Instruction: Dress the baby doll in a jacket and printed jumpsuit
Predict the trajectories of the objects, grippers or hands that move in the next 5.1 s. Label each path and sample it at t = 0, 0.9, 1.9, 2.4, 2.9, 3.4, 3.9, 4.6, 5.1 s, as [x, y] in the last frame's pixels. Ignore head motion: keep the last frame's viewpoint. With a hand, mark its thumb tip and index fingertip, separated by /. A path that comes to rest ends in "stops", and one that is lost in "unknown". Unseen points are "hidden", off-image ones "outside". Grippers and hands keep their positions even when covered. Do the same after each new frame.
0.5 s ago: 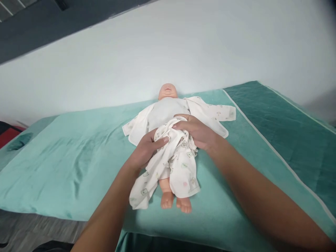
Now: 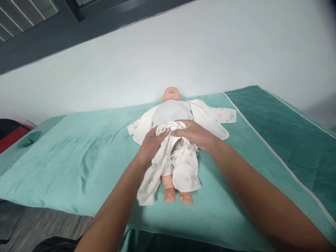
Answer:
white printed jumpsuit: [173, 154] [175, 161] [171, 186] [175, 195] [175, 193] [174, 190] [167, 178] [167, 164] [171, 160]
left hand: [172, 132]/[173, 131] [177, 146]/[177, 143] [156, 183]/[165, 175] [158, 208]/[164, 202] [155, 197]/[156, 207] [152, 186]/[156, 191] [147, 154]/[149, 154] [151, 137]/[153, 133] [151, 140]/[153, 135]
right hand: [171, 135]/[169, 133] [173, 132]/[169, 128] [169, 161]/[167, 162] [171, 166]/[171, 168] [174, 167]/[171, 167] [169, 169]/[170, 166] [165, 172]/[163, 163] [163, 152]/[163, 150] [181, 126]/[189, 133]

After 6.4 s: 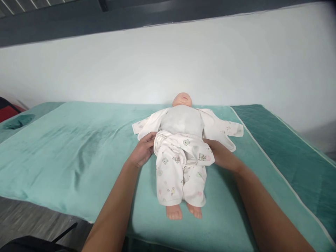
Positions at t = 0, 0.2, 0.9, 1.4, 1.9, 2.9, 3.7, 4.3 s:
white printed jumpsuit: [182, 164] [181, 162] [181, 164] [182, 163] [179, 162] [182, 166] [178, 158] [179, 159]
left hand: [159, 141]/[162, 137] [160, 146]/[162, 134] [165, 151]/[168, 146] [164, 150]/[165, 137] [163, 145]/[158, 143] [165, 142]/[163, 142] [164, 118]/[161, 122] [166, 125]/[164, 123]
right hand: [196, 154]/[190, 151] [194, 154]/[188, 147] [194, 156]/[187, 149] [204, 149]/[205, 144] [200, 143]/[205, 146] [202, 137]/[201, 138] [194, 115]/[197, 121] [196, 128]/[199, 129]

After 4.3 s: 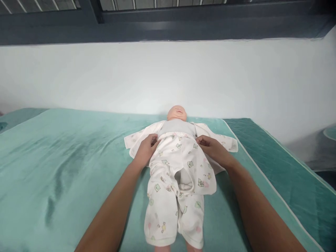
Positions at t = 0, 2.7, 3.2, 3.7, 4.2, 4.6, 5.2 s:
white printed jumpsuit: [176, 181] [178, 175] [179, 175] stops
right hand: [194, 146]/[196, 147] [184, 149]/[181, 144] [184, 149]/[182, 140] [187, 148]/[184, 140] [189, 145]/[188, 140] [190, 146]/[192, 141] [192, 146]/[193, 140]

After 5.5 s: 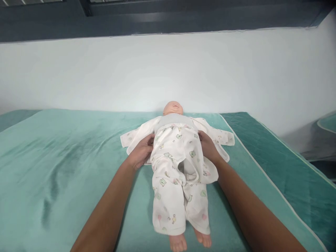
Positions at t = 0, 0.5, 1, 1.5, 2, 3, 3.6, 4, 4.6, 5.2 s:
white printed jumpsuit: [180, 172] [179, 172] [179, 171] [178, 171] [178, 172] [178, 175] [177, 175] [175, 174] [176, 178] [176, 174]
left hand: [159, 152]/[163, 136] [164, 148]/[165, 131] [166, 141]/[165, 129] [166, 141]/[166, 132] [164, 140]/[165, 139] [165, 136]/[165, 133] [161, 135]/[165, 133] [154, 135]/[155, 132] [162, 136]/[163, 132] [162, 127]/[158, 130]
right hand: [190, 140]/[191, 135] [189, 140]/[190, 136] [188, 139]/[186, 133] [187, 139]/[184, 133] [186, 139]/[184, 133] [185, 138]/[182, 131] [186, 139]/[183, 137] [196, 131]/[193, 133] [187, 137]/[186, 134] [184, 128]/[187, 130]

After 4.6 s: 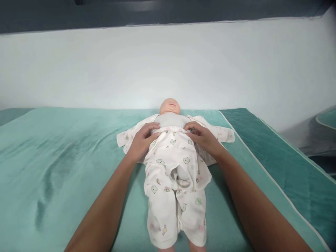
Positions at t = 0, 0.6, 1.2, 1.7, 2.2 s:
white printed jumpsuit: [174, 176] [174, 172] [173, 165] [174, 161] [174, 164]
left hand: [160, 134]/[161, 130] [159, 124]/[155, 127] [160, 119]/[159, 121] [156, 116]/[155, 118] [155, 125]/[162, 118]
right hand: [186, 134]/[185, 132] [182, 125]/[186, 127] [178, 118]/[181, 120] [178, 114]/[181, 117] [181, 118]/[175, 119]

